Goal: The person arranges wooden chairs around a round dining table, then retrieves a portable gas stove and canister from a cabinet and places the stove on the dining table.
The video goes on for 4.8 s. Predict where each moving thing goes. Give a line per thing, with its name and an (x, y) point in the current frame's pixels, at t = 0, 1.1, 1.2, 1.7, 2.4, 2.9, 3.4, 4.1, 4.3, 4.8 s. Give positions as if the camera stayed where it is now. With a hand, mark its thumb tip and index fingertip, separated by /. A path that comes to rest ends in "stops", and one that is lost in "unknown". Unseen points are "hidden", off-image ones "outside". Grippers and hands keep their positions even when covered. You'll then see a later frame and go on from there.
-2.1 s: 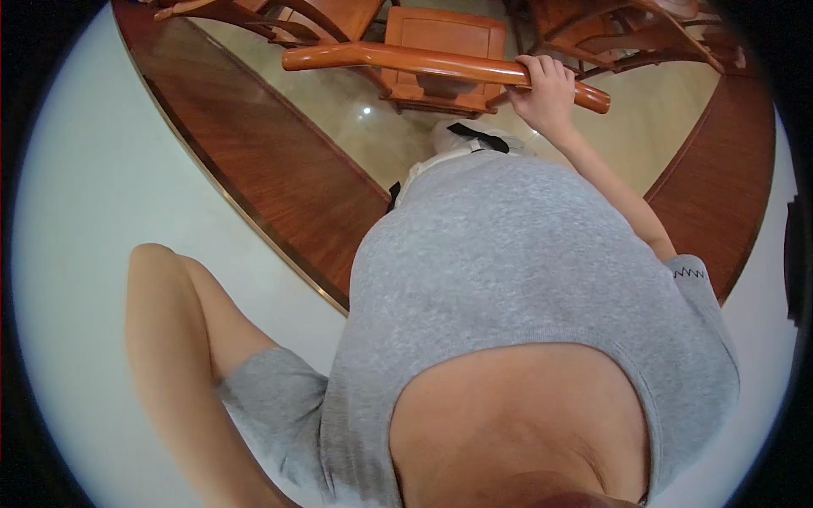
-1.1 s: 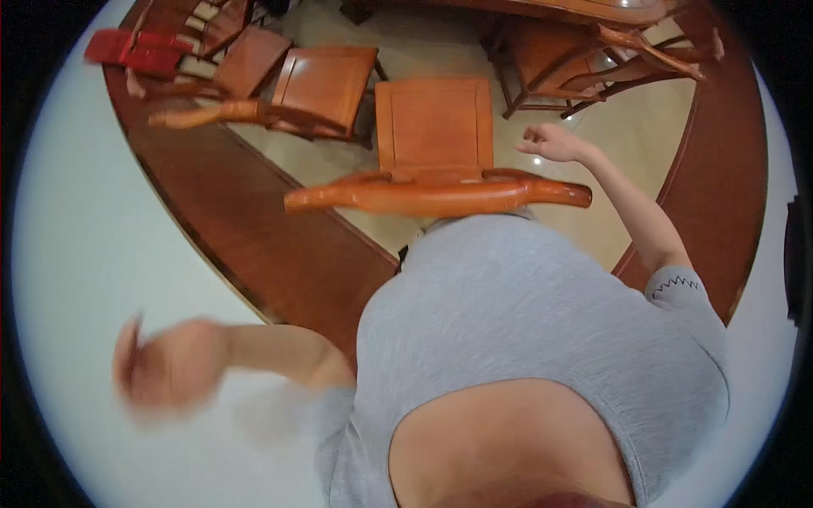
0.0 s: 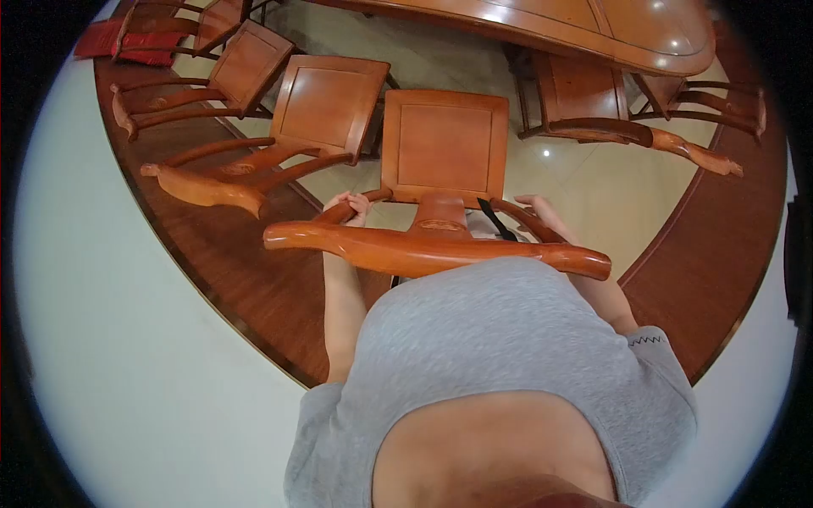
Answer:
wooden dining chair: (443, 171) (448, 120) (448, 113) (455, 59) (462, 30) (471, 25) (480, 33) (490, 40) (490, 69) (510, 154)
left hand: (348, 189)/(366, 195) (365, 126)/(367, 132) (366, 121)/(368, 129) (373, 63)/(375, 69) (378, 40)/(383, 44) (384, 36)/(389, 41) (369, 36)/(389, 39) (360, 24)/(378, 19) (355, 66)/(374, 61) (364, 184)/(390, 178)
right hand: (518, 197)/(514, 199) (535, 176)/(530, 178) (536, 168)/(533, 173) (538, 100)/(536, 102) (540, 59)/(538, 62) (546, 64)/(544, 64) (561, 60)/(549, 67) (613, 67)/(619, 86) (611, 103)/(614, 122) (569, 210)/(574, 219)

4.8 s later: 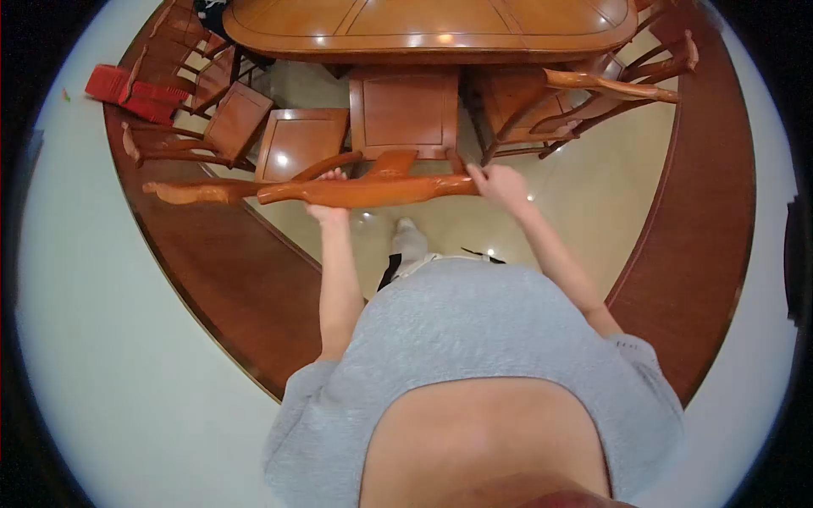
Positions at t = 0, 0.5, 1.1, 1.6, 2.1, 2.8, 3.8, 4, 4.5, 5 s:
wooden dining chair: (401, 133) (401, 174) (406, 199) (414, 218) (411, 220) (408, 220) (403, 225) (405, 220) stops
left hand: (302, 187)/(320, 179) (331, 283)/(345, 277) (321, 294)/(335, 285) (321, 294)/(337, 281) (315, 291)/(330, 273) (314, 294)/(331, 277) (308, 295)/(329, 279) (311, 295)/(324, 277) (388, 290)/(374, 303) (379, 289)/(366, 301)
right hand: (469, 169)/(486, 183) (471, 290)/(489, 281) (481, 312)/(496, 296) (494, 321)/(508, 306) (491, 312)/(502, 298) (487, 314)/(498, 304) (483, 312)/(495, 304) (482, 310)/(491, 304) (532, 318)/(533, 309) (584, 225)/(584, 218)

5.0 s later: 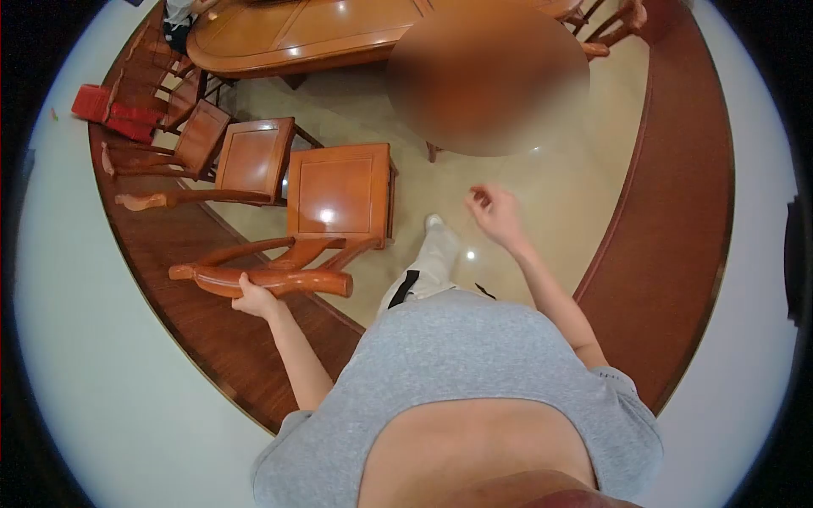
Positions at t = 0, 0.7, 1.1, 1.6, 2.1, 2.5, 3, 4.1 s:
wooden dining chair: (461, 97) (461, 97) (470, 97) (481, 85) (478, 86) (482, 98) (481, 121) (482, 156)
left hand: (242, 273)/(241, 285) (240, 275)/(238, 285) (254, 239)/(229, 261) (414, 32)/(412, 43) (419, 50)/(422, 56) (433, 85)/(428, 84) (439, 138)/(441, 138) (449, 277)/(447, 274)
right hand: (467, 200)/(473, 193) (470, 51)/(477, 48) (548, 40)/(557, 44) (557, 33)/(566, 47) (558, 42)/(568, 57) (574, 76)/(580, 87) (578, 121)/(582, 126) (575, 245)/(579, 247)

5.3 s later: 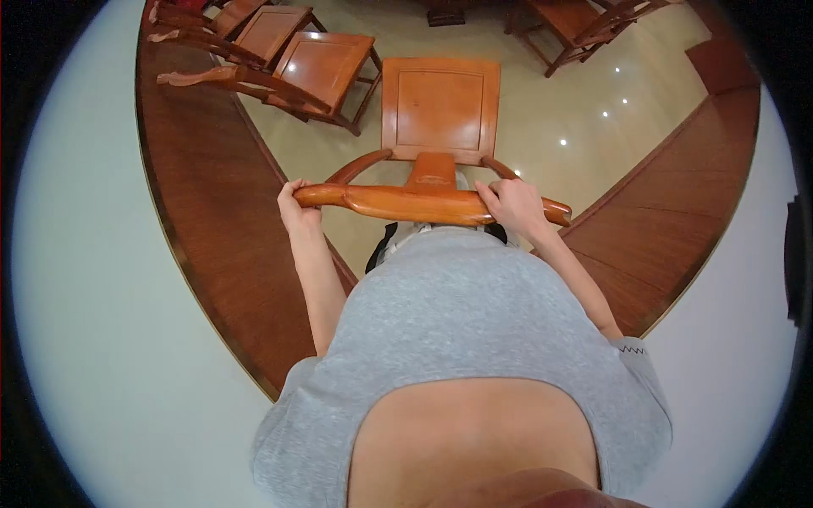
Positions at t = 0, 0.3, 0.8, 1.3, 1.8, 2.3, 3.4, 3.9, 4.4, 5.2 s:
wooden dining chair: (438, 133) (442, 136) (442, 130) (439, 128) (436, 120) (439, 115) (429, 124) stops
left hand: (297, 181)/(296, 182) (302, 161)/(301, 162) (301, 131)/(304, 132) (295, 120)/(298, 126) (294, 119)/(287, 127) (472, 102)/(449, 96) (550, 58)/(538, 42) unknown
right hand: (478, 186)/(497, 204) (483, 174)/(498, 191) (485, 147)/(500, 161) (496, 122)/(505, 131) (492, 121)/(500, 130) (498, 145)/(508, 141) (626, 145)/(623, 142) (659, 128)/(658, 127) (680, 100)/(679, 101) outside

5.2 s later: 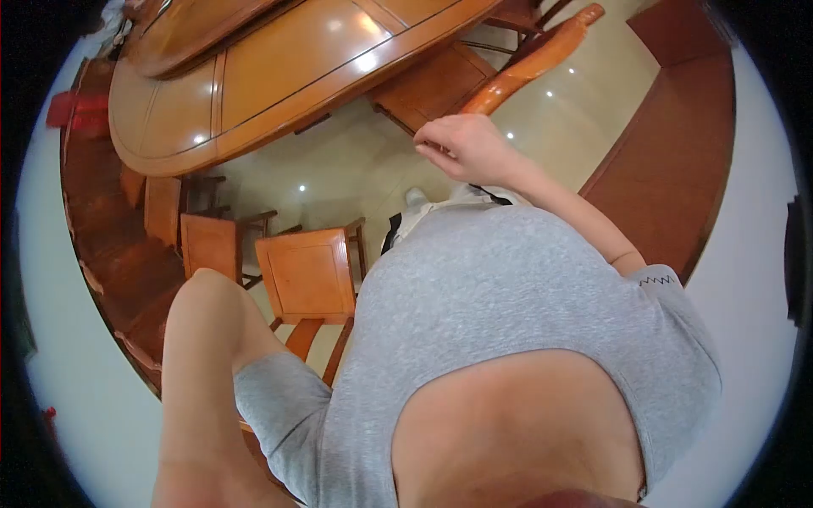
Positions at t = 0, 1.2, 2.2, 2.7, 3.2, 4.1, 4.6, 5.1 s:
wooden dining chair: (451, 86) (454, 90) (494, 125) (514, 141) (508, 134) (501, 140) stops
right hand: (425, 150)/(428, 143) (528, 42)/(542, 40) (611, 158)/(614, 150) (634, 157)/(632, 149) (623, 145)/(619, 137) (608, 146)/(604, 136) stops

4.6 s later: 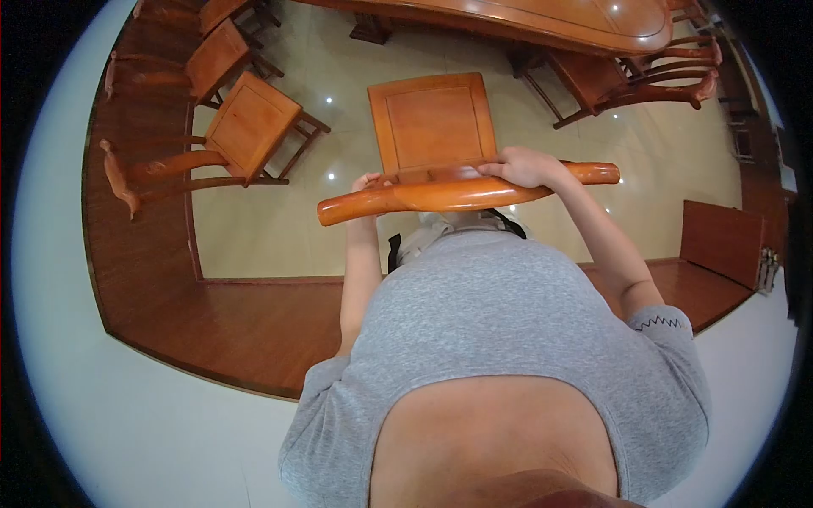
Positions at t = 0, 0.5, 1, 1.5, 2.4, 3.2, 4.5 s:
wooden dining chair: (436, 145) (434, 145) (434, 146) (435, 145) (457, 140) (463, 128) (463, 128)
left hand: (375, 171)/(386, 177) (373, 171)/(385, 175) (369, 173)/(382, 175) (359, 175)/(371, 172) (511, 147)/(489, 142) (481, 85)/(468, 95) (675, 79)/(682, 89)
right hand: (481, 169)/(492, 171) (481, 170)/(496, 174) (478, 171)/(494, 176) (481, 166)/(500, 168) (617, 210)/(621, 179) (666, 104)/(664, 102) (706, 71)/(704, 69)

